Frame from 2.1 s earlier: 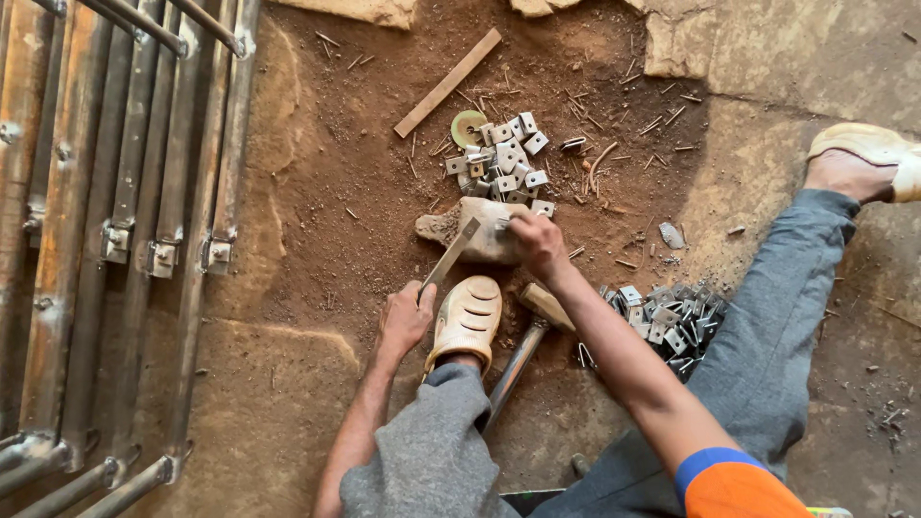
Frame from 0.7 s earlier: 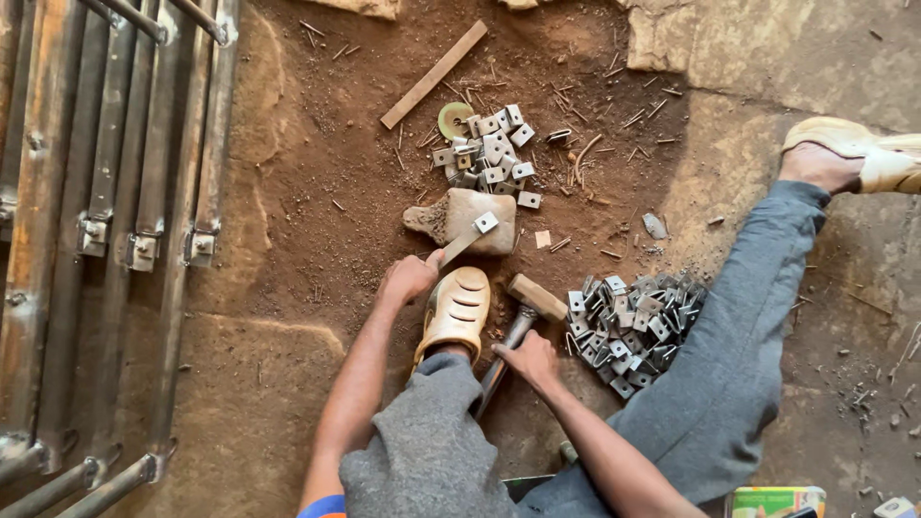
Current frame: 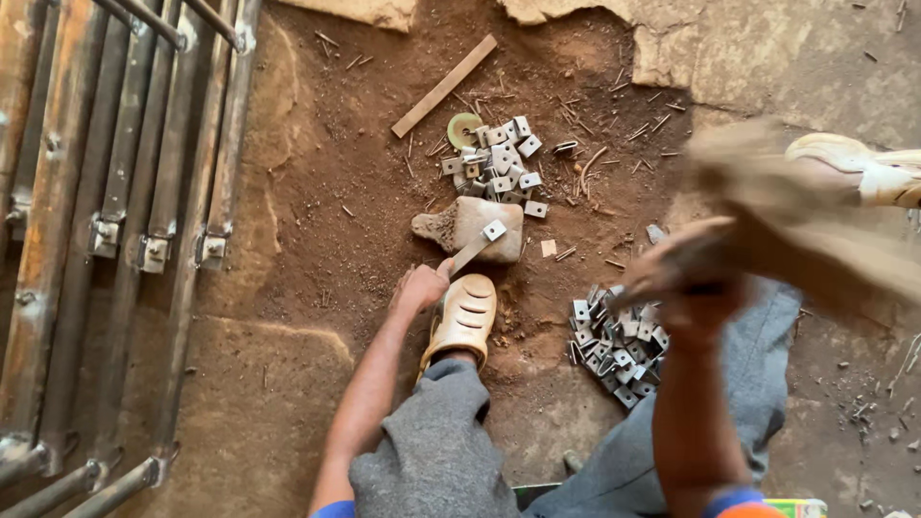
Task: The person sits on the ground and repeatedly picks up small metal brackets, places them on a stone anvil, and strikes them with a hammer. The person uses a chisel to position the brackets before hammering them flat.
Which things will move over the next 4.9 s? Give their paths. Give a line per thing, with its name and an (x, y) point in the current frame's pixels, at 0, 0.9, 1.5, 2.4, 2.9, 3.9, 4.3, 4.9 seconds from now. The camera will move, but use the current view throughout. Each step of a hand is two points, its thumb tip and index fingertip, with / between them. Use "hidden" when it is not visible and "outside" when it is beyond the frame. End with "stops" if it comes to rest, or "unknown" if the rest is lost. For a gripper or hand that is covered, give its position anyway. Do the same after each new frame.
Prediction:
sledge hammer with metal handle: (748, 237) (613, 211) (576, 219) (526, 272) (566, 260) (562, 260) (560, 262) (571, 284)
left hand: (450, 258)/(431, 277) (451, 257)/(434, 276) (450, 259)/(436, 279) (456, 261)/(439, 280) (451, 264)/(438, 282) (541, 297)/(544, 287) (512, 270)/(510, 274) (358, 250)/(352, 244)
right hand: (602, 283)/(621, 259) (560, 233)/(587, 207) (543, 249)/(562, 223) (516, 299)/(528, 256) (541, 289)/(551, 258) (537, 290)/(550, 258) (526, 302)/(547, 259) (538, 316)/(557, 292)

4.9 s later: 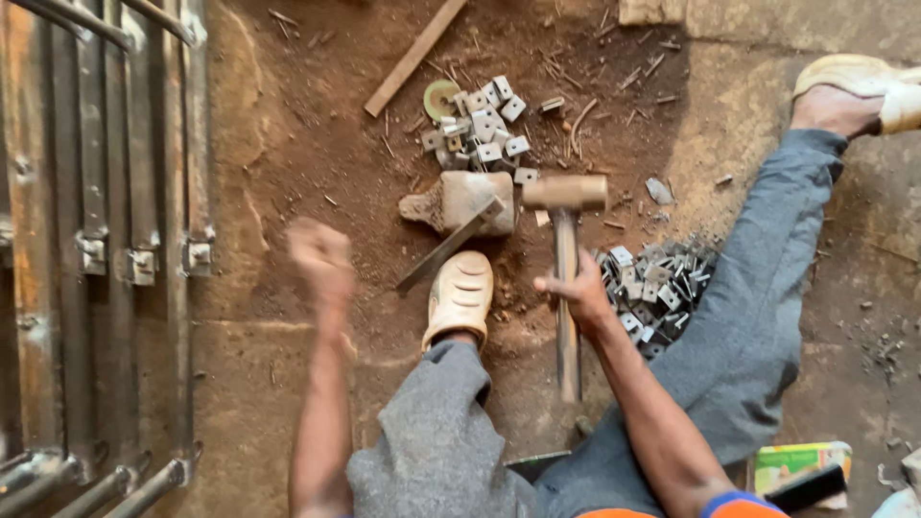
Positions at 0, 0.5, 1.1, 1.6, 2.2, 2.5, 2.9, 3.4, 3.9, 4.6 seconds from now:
sledge hammer with metal handle: (566, 248) (526, 307) stops
flat metal bar (chisel): (449, 246) (456, 220) (462, 211) (462, 229) (462, 224) (455, 233) (424, 232) (431, 233) (441, 228) (449, 227)
small metal bracket: hidden hidden hidden (649, 233) (619, 219) (518, 196) (484, 194) (480, 201) (472, 199) (474, 195)
left hand: (343, 236)/(336, 230) (439, 255)/(428, 258) (440, 238)/(432, 246) (429, 269)/(425, 271) (431, 270)/(427, 272) (422, 269)/(416, 276) (405, 265)/(399, 277) (410, 263)/(403, 273) (423, 240)/(415, 259) (434, 240)/(421, 260)
right hand: (535, 283)/(553, 256) (516, 336)/(535, 321) (535, 303)/(548, 286) (630, 241)/(638, 230) (620, 219)/(627, 208) (526, 200)/(527, 192) (491, 196)/(491, 186) (491, 210)/(493, 201) (478, 208)/(469, 193) (513, 324)/(538, 318)

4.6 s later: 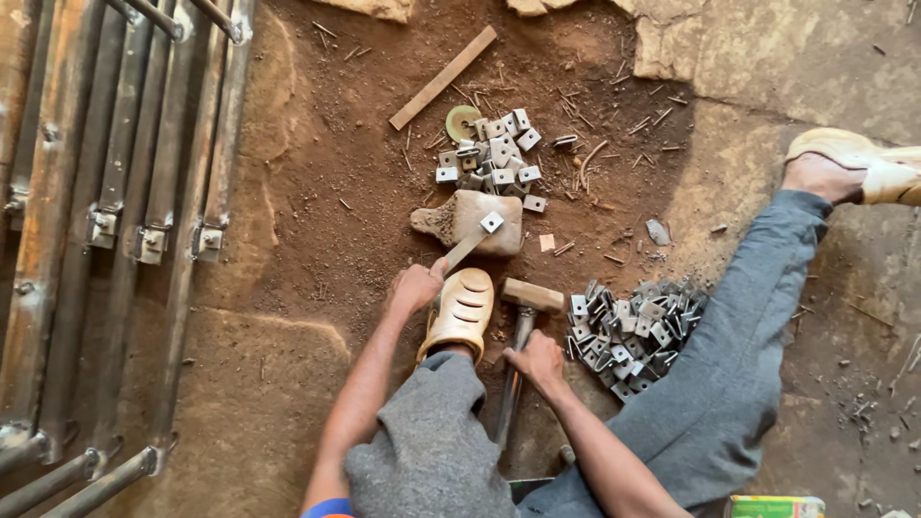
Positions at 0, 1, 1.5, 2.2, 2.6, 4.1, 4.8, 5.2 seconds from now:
sledge hammer with metal handle: (521, 335) (526, 247) (668, 192) (561, 219) (586, 197) (529, 346) stops
flat metal bar (chisel): (463, 249) (464, 248) (467, 244) (468, 248) (467, 248) (485, 202) (465, 244) (466, 239)
left hand: (444, 259)/(428, 277) (446, 260)/(434, 277) (449, 257)/(435, 274) (449, 256)/(437, 276) (449, 260)/(437, 281) (463, 242)/(457, 244) (449, 283)/(441, 282) (452, 279)/(444, 279)
right hand: (509, 350)/(534, 347) (535, 242)/(539, 232) (590, 202)/(612, 195) (554, 240)/(574, 224) (561, 243)/(586, 214) (526, 355)/(539, 342) (650, 293)/(657, 282) (646, 286)/(655, 276)

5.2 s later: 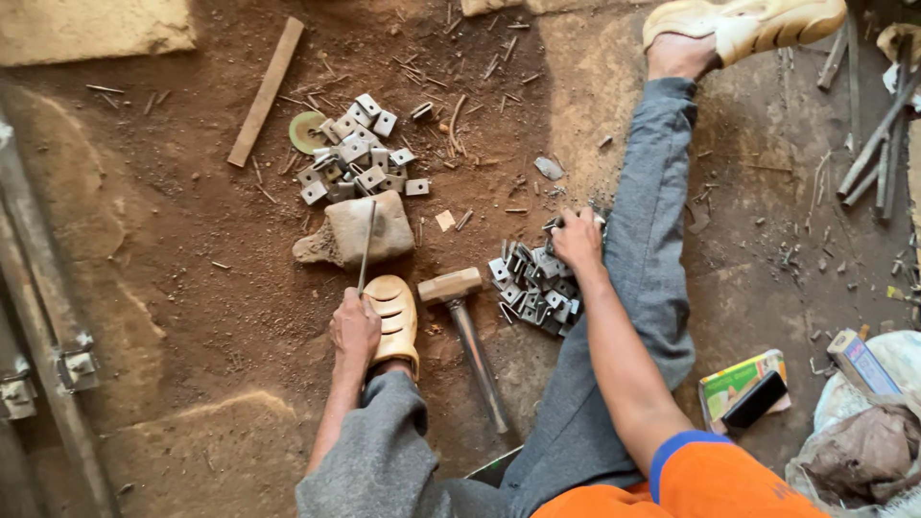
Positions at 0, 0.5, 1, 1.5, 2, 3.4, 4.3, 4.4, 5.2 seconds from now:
sledge hammer with metal handle: (465, 325) (465, 325) (465, 325) (465, 325) (465, 325) (472, 326) (480, 317) (486, 291) (431, 214)
flat metal bar (chisel): (366, 252) (355, 282) (329, 301) (337, 296) (352, 270) (363, 265) stops
small metal bracket: (554, 224) (422, 221) (362, 234) (368, 228) (366, 229) (373, 234) stops
left hand: (366, 297)/(360, 300) (348, 330)/(352, 320) (314, 344)/(323, 344) (317, 337)/(324, 337) (333, 293)/(336, 308) (344, 278)/(344, 296) stops
right hand: (558, 227)/(562, 214) (421, 229)/(427, 201) (384, 233)/(368, 214) (380, 215)/(385, 213) (385, 232)/(369, 223) (466, 327)/(460, 323) (465, 325)/(471, 309) (469, 307)/(477, 288) (434, 255)/(438, 219)

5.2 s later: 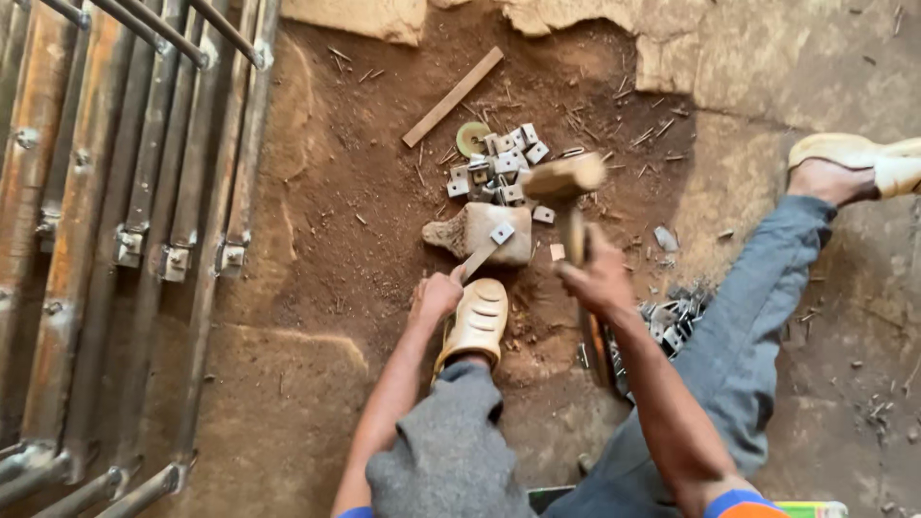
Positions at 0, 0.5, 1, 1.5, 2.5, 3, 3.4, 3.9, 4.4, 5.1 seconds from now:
sledge hammer with metal handle: (576, 230) (543, 254) (585, 237) (604, 224) (582, 212) (563, 292) (540, 358) (535, 352) stops
flat metal bar (chisel): (476, 259) (479, 259) (483, 262) (481, 258) (477, 260) (481, 262) (498, 225) (489, 274) (465, 267) (458, 275)
small metal bracket: hidden hidden hidden hidden hidden hidden hidden hidden (615, 298) (588, 272)
left hand: (461, 266)/(447, 284) (463, 266)/(450, 283) (466, 267)/(452, 285) (465, 265)/(452, 283) (461, 268)/(448, 287) (464, 269)/(453, 286) (478, 260)/(473, 258) (467, 308)/(462, 305) (457, 304)/(445, 302) (448, 305)/(440, 308)
right hand: (561, 267)/(574, 238) (547, 257)/(552, 237) (558, 257)/(574, 233) (566, 244)/(588, 228) (559, 244)/(583, 217) (547, 317)/(569, 288) (540, 368)/(555, 350) (592, 341)/(608, 330) (602, 304)/(614, 296) (579, 284)/(591, 272)

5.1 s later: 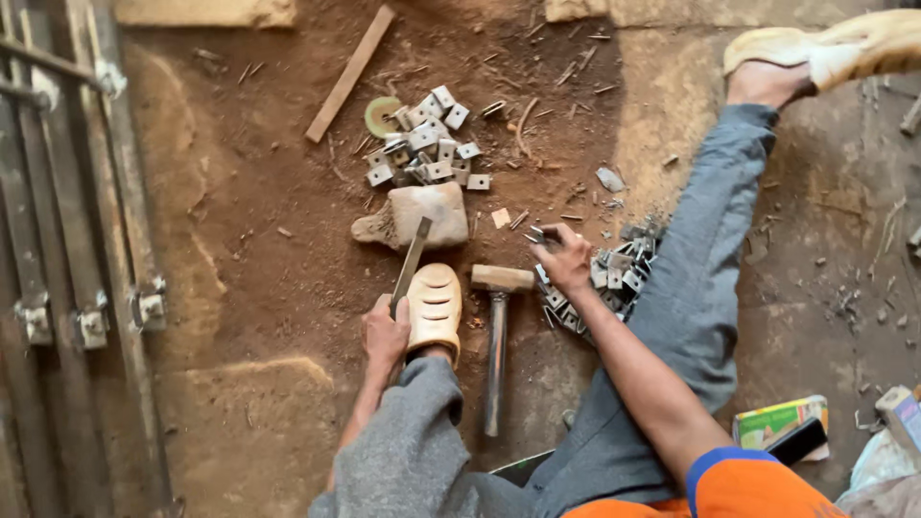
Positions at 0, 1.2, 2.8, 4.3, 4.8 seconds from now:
sledge hammer with metal handle: (498, 322) (498, 322) (489, 228) (504, 177) (494, 198)
flat metal bar (chisel): (409, 266) (414, 246) (425, 247) stops
small metal bracket: (538, 236) (433, 220) stops
left hand: (405, 301)/(399, 303) (397, 258)/(389, 289) (412, 258)/(403, 281) stops
right hand: (535, 246)/(545, 231) (442, 218)/(427, 214) (489, 256)/(488, 230) (499, 230)/(514, 194) (491, 234)/(505, 190)

